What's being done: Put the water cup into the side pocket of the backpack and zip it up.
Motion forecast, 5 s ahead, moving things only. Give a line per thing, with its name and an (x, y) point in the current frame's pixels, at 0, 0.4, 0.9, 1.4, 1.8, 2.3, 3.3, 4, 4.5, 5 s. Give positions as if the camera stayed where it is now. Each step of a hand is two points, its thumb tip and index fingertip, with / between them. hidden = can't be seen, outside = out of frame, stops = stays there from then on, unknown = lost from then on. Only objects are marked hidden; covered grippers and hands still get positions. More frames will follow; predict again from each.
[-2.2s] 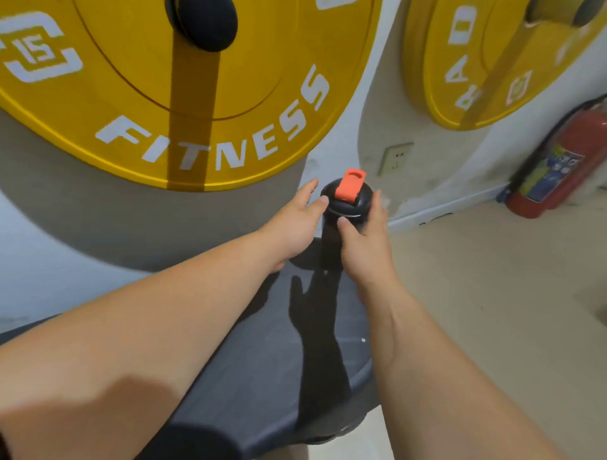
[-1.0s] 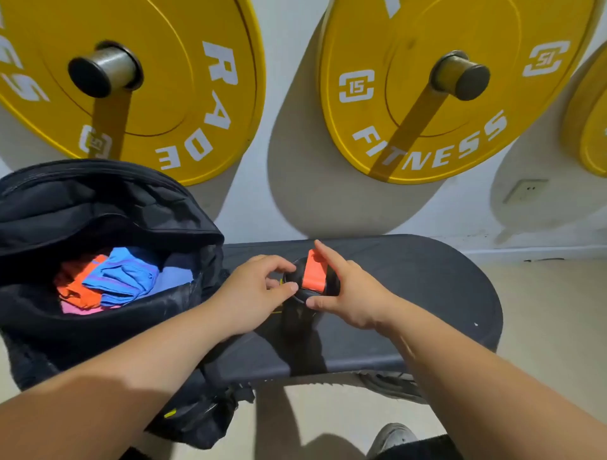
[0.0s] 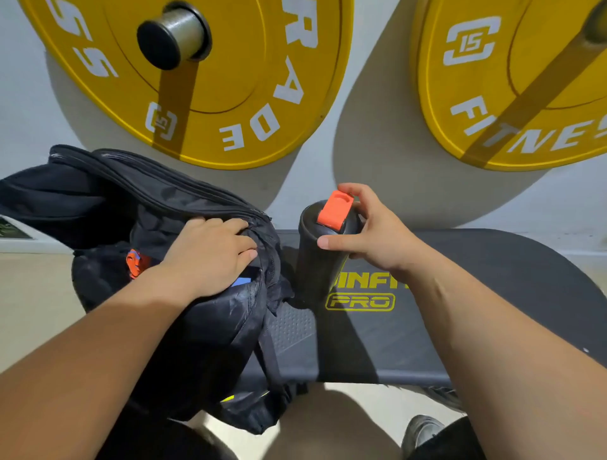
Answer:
black shaker bottle with orange cap: (322, 247) (309, 201) (257, 211) (230, 192) (206, 190) (226, 214) (225, 219) (236, 218) (247, 227) (261, 223)
left hand: (255, 246)/(256, 245) (263, 211)/(245, 175) (269, 222)/(241, 161) (246, 197)/(201, 137) (219, 192)/(165, 128) (233, 211)/(194, 154) (221, 219)/(186, 180) (235, 219)/(199, 179) (260, 240)/(213, 204) (288, 217)/(236, 199)
right hand: (318, 242)/(335, 188) (300, 194)/(322, 153) (254, 182)/(270, 149) (297, 261)/(280, 260) (276, 270)/(266, 261) (302, 257)/(282, 251) (313, 254)/(296, 249) (307, 249)/(285, 244) (315, 255)/(290, 247) (315, 262)/(289, 260)

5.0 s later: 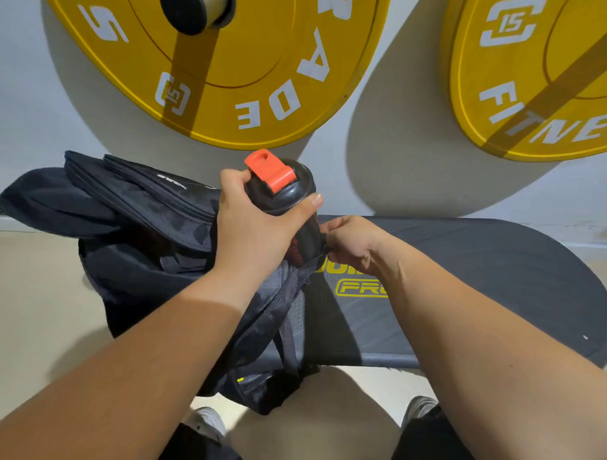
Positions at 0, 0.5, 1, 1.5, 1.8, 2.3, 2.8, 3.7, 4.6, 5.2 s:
black shaker bottle with orange cap: (287, 207) (291, 208) (287, 213) (302, 225) (298, 227) (301, 229) (303, 225) (460, 214) stops
black backpack: (190, 270) (190, 261) (190, 266) (194, 266) (190, 266) (195, 264) (194, 274) (148, 320) (381, 303) (311, 332)
left hand: (318, 201)/(262, 180) (292, 221)/(280, 172) (309, 206)/(256, 192) (308, 241)/(296, 195) (318, 236)/(279, 207) (310, 248)/(294, 209) (320, 241)/(288, 209) (186, 229)/(179, 214) (390, 161)/(372, 178) (229, 182)/(236, 186)
right hand: (332, 248)/(307, 245) (328, 249)/(305, 241) (326, 241)/(317, 220) (332, 253)/(320, 229) (329, 244)/(321, 216) (331, 246)/(321, 214) (335, 234)/(325, 215) (264, 295)/(274, 273) (436, 247)/(432, 230) (395, 221)/(437, 188)

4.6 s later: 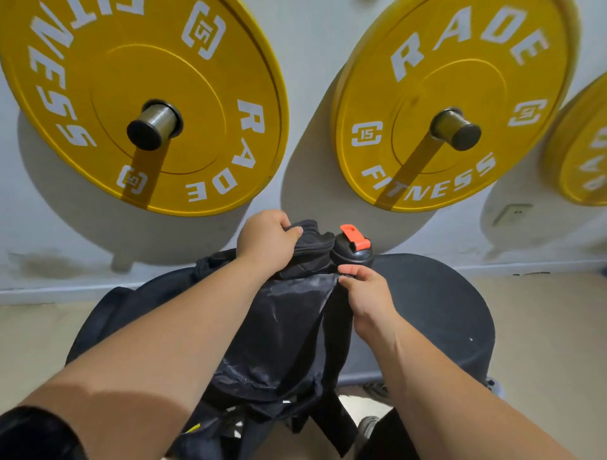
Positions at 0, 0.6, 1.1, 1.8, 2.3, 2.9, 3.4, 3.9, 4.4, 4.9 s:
black backpack: (270, 322) (248, 333) (240, 329) (235, 330) (226, 331) (224, 329) (225, 329) (230, 329) (225, 337) (220, 336)
left hand: (298, 225)/(287, 238) (180, 250)/(185, 252) (144, 303)/(157, 292) (165, 289)/(162, 299) (159, 292)/(164, 299) (190, 284)/(192, 280) (196, 283)/(195, 282) (175, 283)/(180, 279) (189, 276)/(191, 271) (190, 278)/(187, 275)
right hand: (340, 282)/(335, 270) (300, 268)/(327, 243) (208, 307)/(224, 302) (175, 300)/(186, 274) (167, 297)/(175, 293) (177, 278)/(179, 278) (202, 276)/(188, 275) (236, 225)/(228, 222) (181, 300)/(205, 288) (195, 288)/(210, 300)

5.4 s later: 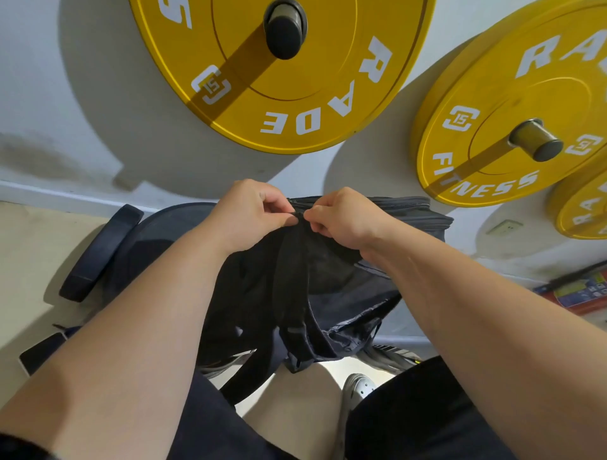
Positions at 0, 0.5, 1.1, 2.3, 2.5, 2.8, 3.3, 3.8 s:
black backpack: (313, 280) (325, 257) (365, 281) (374, 283) (382, 282) (384, 284) (370, 285) (359, 291)
left hand: (295, 218)/(295, 215) (262, 204)/(260, 203) (380, 233)/(375, 228) (351, 268)/(352, 262) (417, 273)/(403, 265) (424, 269)/(413, 258) (396, 271)/(396, 267) (411, 267)/(406, 263)
right hand: (309, 215)/(315, 232) (410, 179)/(424, 204) (396, 221)/(400, 252) (423, 258)/(422, 277) (421, 267)/(419, 285) (434, 265)/(428, 280) (413, 258)/(413, 273) (416, 264)/(413, 276)

